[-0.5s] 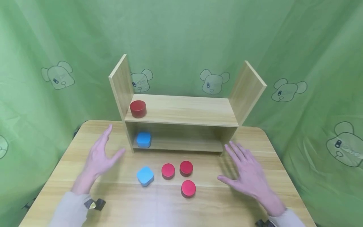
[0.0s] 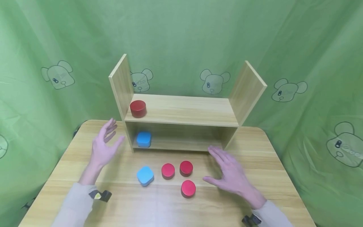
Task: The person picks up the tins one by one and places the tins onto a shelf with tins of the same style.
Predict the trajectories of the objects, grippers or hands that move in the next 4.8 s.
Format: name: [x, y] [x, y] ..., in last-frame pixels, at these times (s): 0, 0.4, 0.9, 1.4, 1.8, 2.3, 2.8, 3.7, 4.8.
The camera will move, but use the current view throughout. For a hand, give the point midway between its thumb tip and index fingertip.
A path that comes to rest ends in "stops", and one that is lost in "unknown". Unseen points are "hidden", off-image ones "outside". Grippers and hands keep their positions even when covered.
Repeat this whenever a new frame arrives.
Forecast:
round red tin: [186, 168] [186, 168] [186, 168] [186, 168] [186, 168] [186, 168] [188, 168] [188, 162] [177, 147]
left hand: [128, 127] [129, 120] [133, 115] stops
right hand: [214, 162] [204, 162] [198, 164] [196, 167] [195, 167] [194, 167] [196, 167] [196, 161] [185, 146]

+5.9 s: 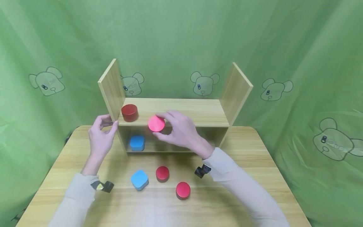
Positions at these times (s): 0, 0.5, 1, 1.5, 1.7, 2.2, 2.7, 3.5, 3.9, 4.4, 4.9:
round red tin: [157, 124] [152, 117] [149, 114] stops
right hand: [165, 125] [161, 118] [158, 114] [157, 112] [157, 111] [158, 110] [165, 116] [177, 135] [184, 148] [189, 166] [191, 181]

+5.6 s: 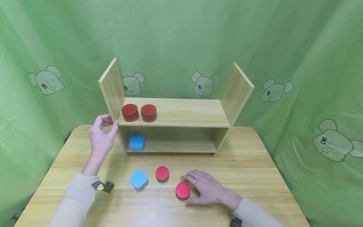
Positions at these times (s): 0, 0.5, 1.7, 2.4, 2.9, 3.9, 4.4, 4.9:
round red tin: [183, 191] [183, 191] [183, 187] [184, 179] [183, 171] [181, 153] [177, 143] [172, 132]
right hand: [192, 189] [191, 190] [192, 186] [192, 178] [192, 171] [190, 152] [185, 143] [181, 133]

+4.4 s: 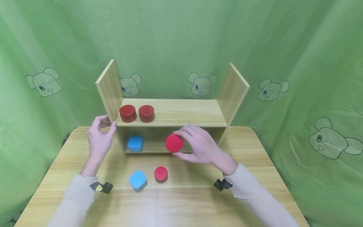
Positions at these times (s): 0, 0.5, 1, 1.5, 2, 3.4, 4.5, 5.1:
round red tin: [174, 143] [169, 132] [167, 123] [166, 119] [167, 117] [164, 114] stops
right hand: [183, 143] [178, 133] [176, 125] [175, 120] [175, 118] [173, 112] [181, 124] [184, 132]

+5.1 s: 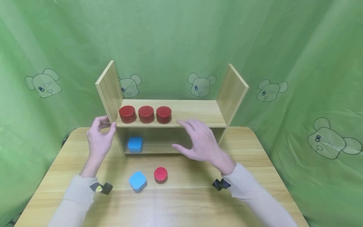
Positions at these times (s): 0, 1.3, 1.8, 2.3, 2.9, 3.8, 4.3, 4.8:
round red tin: [161, 175] [161, 175] [161, 175] [161, 175] [161, 175] [161, 176] [164, 179] [168, 179]
right hand: [183, 133] [178, 161] [175, 166] [172, 170] [170, 172] [170, 175] [173, 178] [177, 178]

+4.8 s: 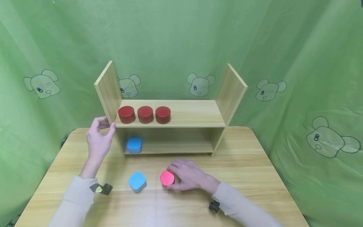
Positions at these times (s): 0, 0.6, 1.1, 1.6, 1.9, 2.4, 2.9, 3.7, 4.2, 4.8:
round red tin: [167, 179] [172, 174] [175, 168] [178, 161] [180, 156] [183, 145] [185, 132] [183, 119] [183, 115] [182, 114]
right hand: [177, 178] [181, 174] [184, 168] [188, 161] [190, 156] [192, 146] [194, 132] [192, 120] [192, 116] [191, 114]

